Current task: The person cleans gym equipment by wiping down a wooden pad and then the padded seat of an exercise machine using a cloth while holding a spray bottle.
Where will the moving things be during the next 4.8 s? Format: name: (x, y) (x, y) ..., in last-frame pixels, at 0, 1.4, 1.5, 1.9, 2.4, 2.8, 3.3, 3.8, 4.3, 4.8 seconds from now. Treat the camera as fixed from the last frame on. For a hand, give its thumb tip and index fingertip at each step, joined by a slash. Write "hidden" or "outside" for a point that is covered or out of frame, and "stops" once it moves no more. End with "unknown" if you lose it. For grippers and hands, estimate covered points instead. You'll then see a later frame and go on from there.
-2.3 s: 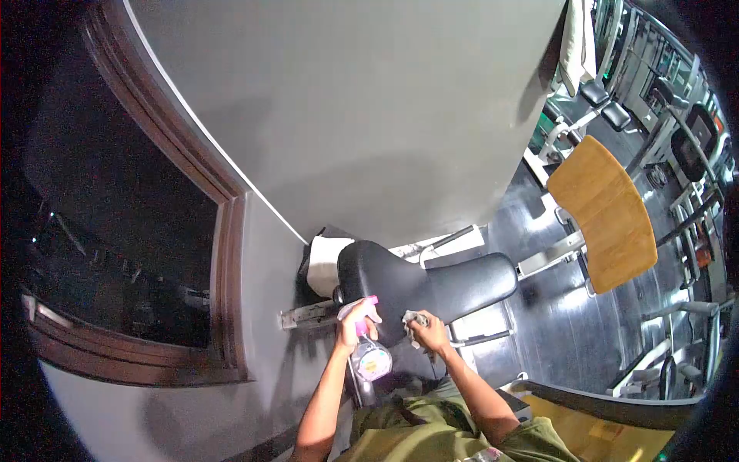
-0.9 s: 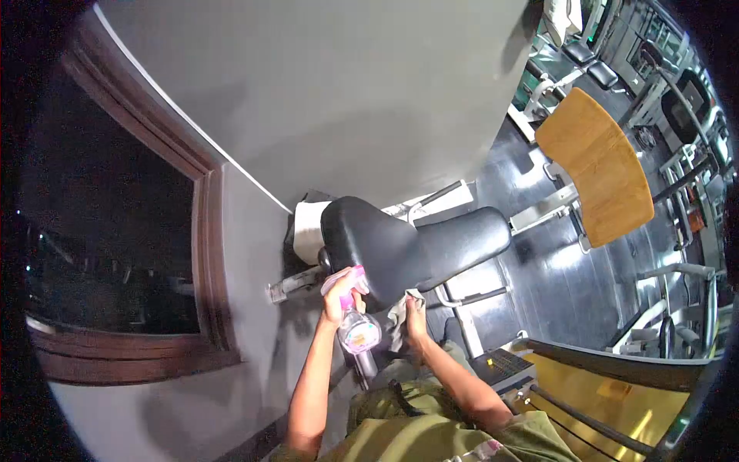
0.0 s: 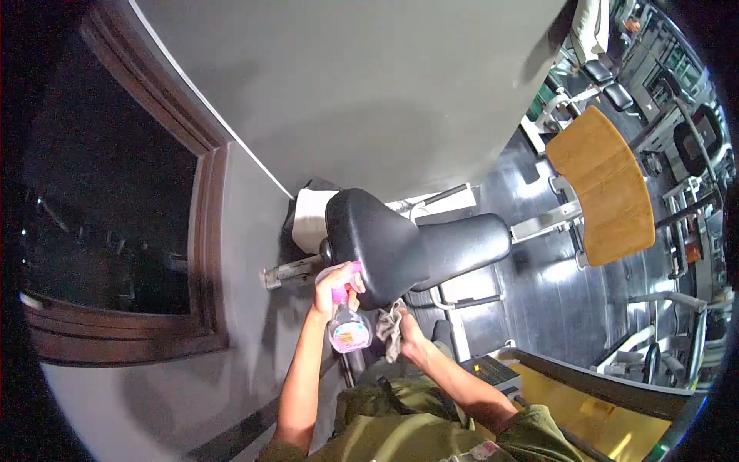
clear spray bottle with pink trigger: (346, 320) (356, 310) (355, 311) (355, 311) (359, 311) (364, 310) (393, 295) (389, 288) (391, 288) (405, 278)
gray cleaning cloth: (390, 328) (417, 291) (416, 290) (417, 280) (415, 274) (415, 270) (411, 257) (406, 242) (398, 233) (393, 226)
left hand: (344, 266)/(356, 281) (341, 268)/(353, 283) (338, 269)/(352, 284) (339, 266)/(352, 283) (346, 268)/(361, 273) (356, 264)/(367, 264) (387, 248)/(387, 250) (385, 244)/(385, 248) (384, 243)/(384, 247) (400, 240)/(398, 246)
right hand: (393, 306)/(381, 309) (419, 281)/(424, 278) (413, 277)/(416, 273) (416, 274)/(418, 274) (413, 269)/(415, 265) (413, 267)/(416, 264) (409, 252)/(411, 250) (404, 240)/(404, 236) (396, 230)/(398, 224) (390, 226)/(390, 218)

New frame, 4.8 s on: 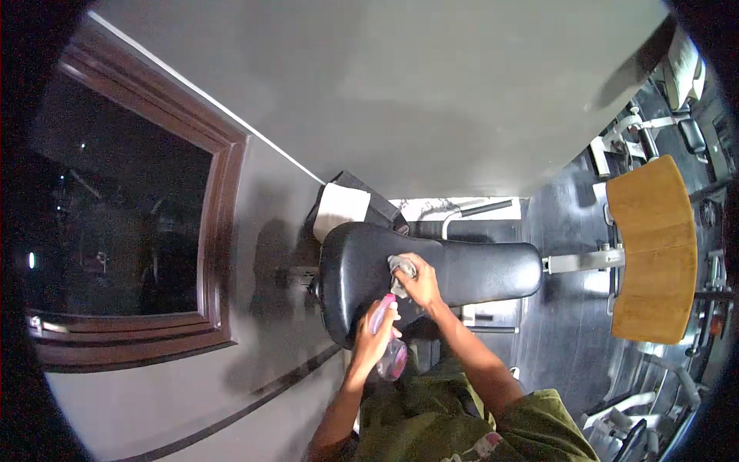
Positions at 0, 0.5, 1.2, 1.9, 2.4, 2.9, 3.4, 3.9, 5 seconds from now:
clear spray bottle with pink trigger: (389, 345) (400, 328) (410, 309) (409, 303) (411, 303) (413, 303) (415, 310) (422, 329) (418, 337)
gray cleaning cloth: (401, 271) (401, 258) (414, 237) (398, 219) (409, 225) (415, 228) (426, 250) (437, 266) (427, 278)
left hand: (393, 306)/(395, 304) (398, 289)/(399, 284) (405, 273)/(408, 275) (408, 272)/(409, 273) (409, 274)/(408, 273) (407, 272)/(408, 270) (409, 277)/(411, 276) (421, 301)/(421, 299) (421, 313)/(419, 317)
right hand: (397, 271)/(400, 260) (398, 258)/(400, 245) (412, 238)/(415, 231) (386, 222)/(391, 220) (400, 228)/(402, 227) (411, 230)/(409, 228) (422, 249)/(425, 242) (435, 261)/(437, 256) (425, 272)/(429, 267)

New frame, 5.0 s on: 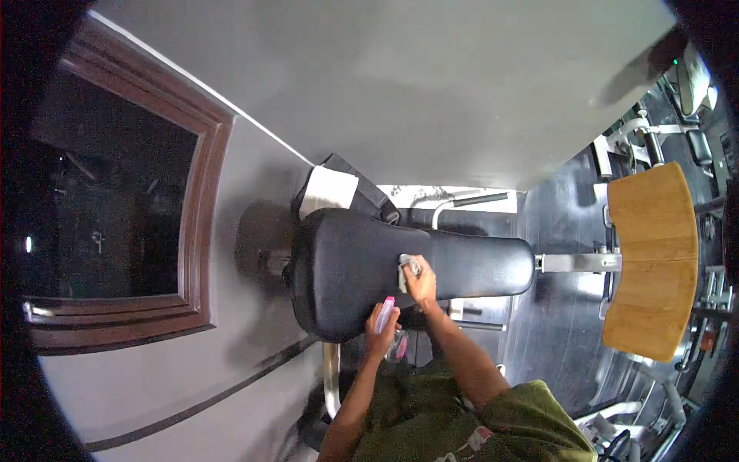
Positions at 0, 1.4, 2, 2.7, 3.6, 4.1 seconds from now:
clear spray bottle with pink trigger: (393, 333) (381, 342) (379, 352) (360, 354) (346, 358) (357, 350)
gray cleaning cloth: (408, 270) (412, 293) (399, 312) (406, 319) (385, 325) (392, 326)
left hand: (397, 308)/(395, 311) (398, 334)/(394, 329) (396, 350)/(391, 346) (379, 354)/(374, 351) (364, 358)/(364, 353) (372, 351)/(369, 348)
right hand: (405, 264)/(410, 259) (410, 292)/(412, 288) (397, 312)/(397, 302) (407, 314)/(412, 310) (397, 314)/(387, 314) (409, 316)/(397, 313)

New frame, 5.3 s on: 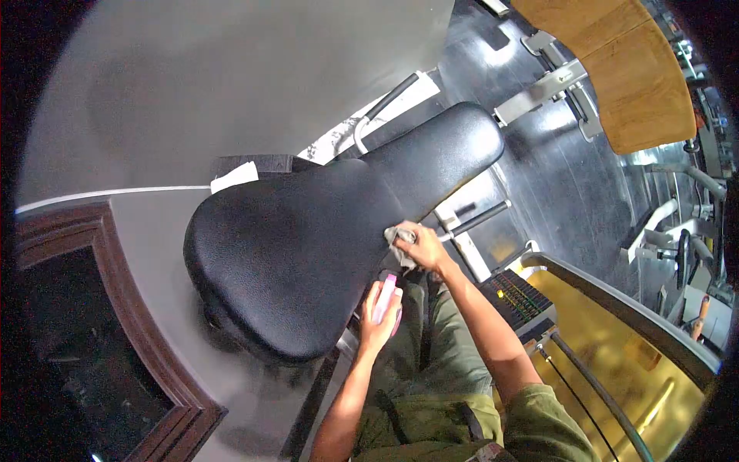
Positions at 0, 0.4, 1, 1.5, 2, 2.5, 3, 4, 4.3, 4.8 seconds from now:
clear spray bottle with pink trigger: (387, 306) (395, 301) (396, 293) (394, 285) (397, 271) (386, 238) (383, 224) (377, 206) (372, 201) (378, 207)
gray cleaning cloth: (400, 245) (390, 240) (394, 222) (390, 215) (381, 200) (368, 185) (348, 171) (320, 161) (317, 158) (328, 160)
left hand: (396, 291)/(394, 291) (400, 284)/(399, 285) (399, 272)/(398, 276) (397, 261)/(395, 270) (397, 248)/(397, 247) (382, 216)/(383, 221) (376, 205)/(378, 212) (371, 189)/(373, 195) (367, 182)/(370, 189) (372, 190)/(375, 193)
right hand: (397, 242)/(396, 233) (385, 237)/(383, 226) (390, 221)/(393, 211) (388, 214)/(392, 205) (378, 199)/(381, 190) (364, 185)/(364, 173) (345, 174)/(338, 162) (321, 163)/(315, 163) (311, 162)/(309, 163) (325, 165)/(326, 165)

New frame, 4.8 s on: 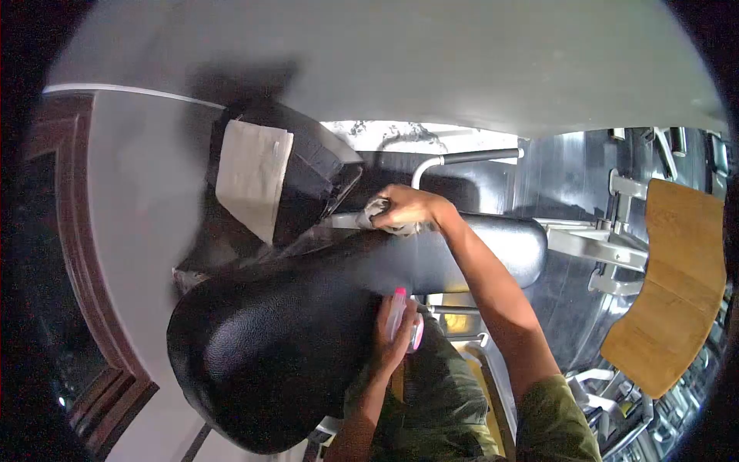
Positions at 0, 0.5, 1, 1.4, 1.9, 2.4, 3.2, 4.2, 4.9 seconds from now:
clear spray bottle with pink trigger: (404, 323) (405, 322) (406, 323) (408, 326) (407, 342) (403, 353) (403, 361) (394, 374) (387, 374)
gray cleaning cloth: (383, 216) (397, 214) (406, 216) (421, 230) (422, 244) (421, 250) (420, 271) (420, 292) (415, 301)
left hand: (411, 305)/(409, 300) (413, 304)/(410, 303) (414, 304)/(410, 303) (415, 307)/(412, 307) (416, 322)/(414, 321) (415, 337)/(411, 335) (418, 349)/(414, 349) (410, 367)/(407, 367) (403, 368)/(399, 368)
right hand: (378, 225)/(376, 215) (386, 221)/(392, 206) (395, 217)/(400, 213) (417, 224)/(422, 220) (421, 242)/(425, 231) (419, 247)/(423, 236) (419, 270)/(424, 258) (419, 290)/(423, 281) (414, 299)/(420, 288)

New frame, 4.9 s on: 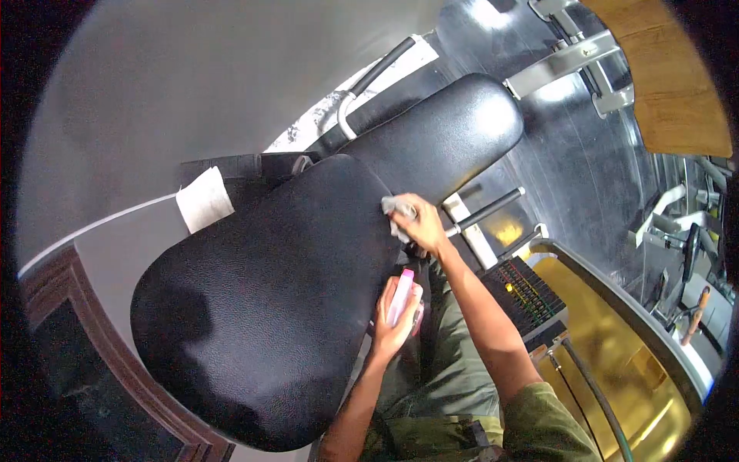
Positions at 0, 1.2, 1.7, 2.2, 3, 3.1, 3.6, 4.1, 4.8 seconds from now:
clear spray bottle with pink trigger: (405, 305) (404, 329) (405, 398) (338, 439) (415, 244) (417, 221) (405, 181) (407, 187) (424, 197)
gray cleaning cloth: (398, 216) (408, 253) (468, 287) (571, 376) (475, 85) (462, 87) (457, 129) (401, 139) (377, 153)
left hand: (418, 288)/(415, 291) (419, 317)/(415, 313) (411, 371)/(414, 358) (303, 412)/(333, 382) (385, 199)/(388, 202) (388, 185)/(394, 194) (387, 157)/(379, 168) (394, 163)/(401, 170) (396, 165)/(404, 162)
right hand: (394, 215)/(395, 201) (413, 232)/(397, 242) (462, 262)/(444, 262) (563, 392)/(564, 320) (459, 84)/(454, 85) (452, 90)/(441, 84) (446, 134)/(444, 123) (403, 141)/(393, 128) (385, 147)/(369, 146)

